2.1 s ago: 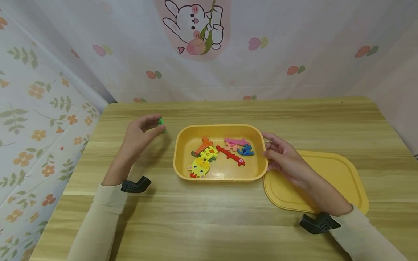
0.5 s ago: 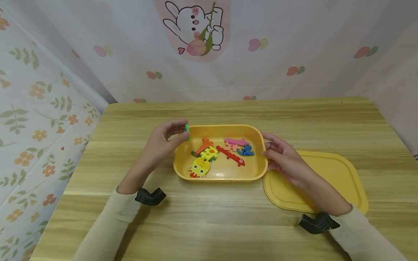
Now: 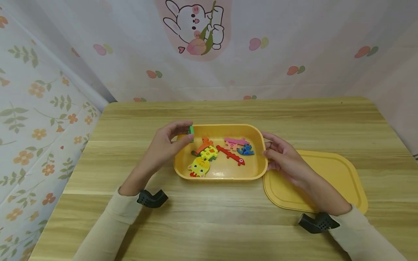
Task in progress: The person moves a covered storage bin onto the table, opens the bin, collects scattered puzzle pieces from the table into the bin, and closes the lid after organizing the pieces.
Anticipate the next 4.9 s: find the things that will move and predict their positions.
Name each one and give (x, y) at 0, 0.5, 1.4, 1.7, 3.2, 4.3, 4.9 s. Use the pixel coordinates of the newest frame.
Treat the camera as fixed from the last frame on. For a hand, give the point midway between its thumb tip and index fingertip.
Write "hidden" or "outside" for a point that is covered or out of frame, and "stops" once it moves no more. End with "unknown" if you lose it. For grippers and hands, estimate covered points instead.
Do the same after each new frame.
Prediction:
green puzzle piece: (192, 130) (192, 135) (199, 144) stops
yellow plastic bin lid: (315, 181) (315, 181) (315, 181) (315, 181) (315, 181) (317, 184) (320, 190)
left hand: (195, 131) (198, 136) (196, 135) (194, 134) (180, 146) (179, 146) (178, 149)
right hand: (262, 143) (262, 143) (263, 144) (263, 143) (334, 162) (363, 177) (371, 173)

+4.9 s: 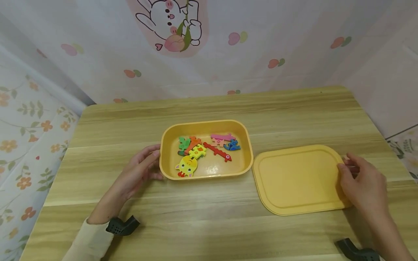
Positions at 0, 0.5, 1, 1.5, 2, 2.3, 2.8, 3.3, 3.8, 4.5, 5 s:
yellow plastic bin lid: (302, 179) (302, 179) (301, 185) (302, 178) (303, 171) (280, 156) (247, 147) (227, 148) (213, 148) (207, 148) (207, 148)
left hand: (163, 149) (163, 150) (163, 150) (164, 150) (163, 150) (163, 149) (165, 147) (168, 150) (166, 147) (167, 147) (171, 136)
right hand: (348, 159) (339, 163) (335, 162) unknown

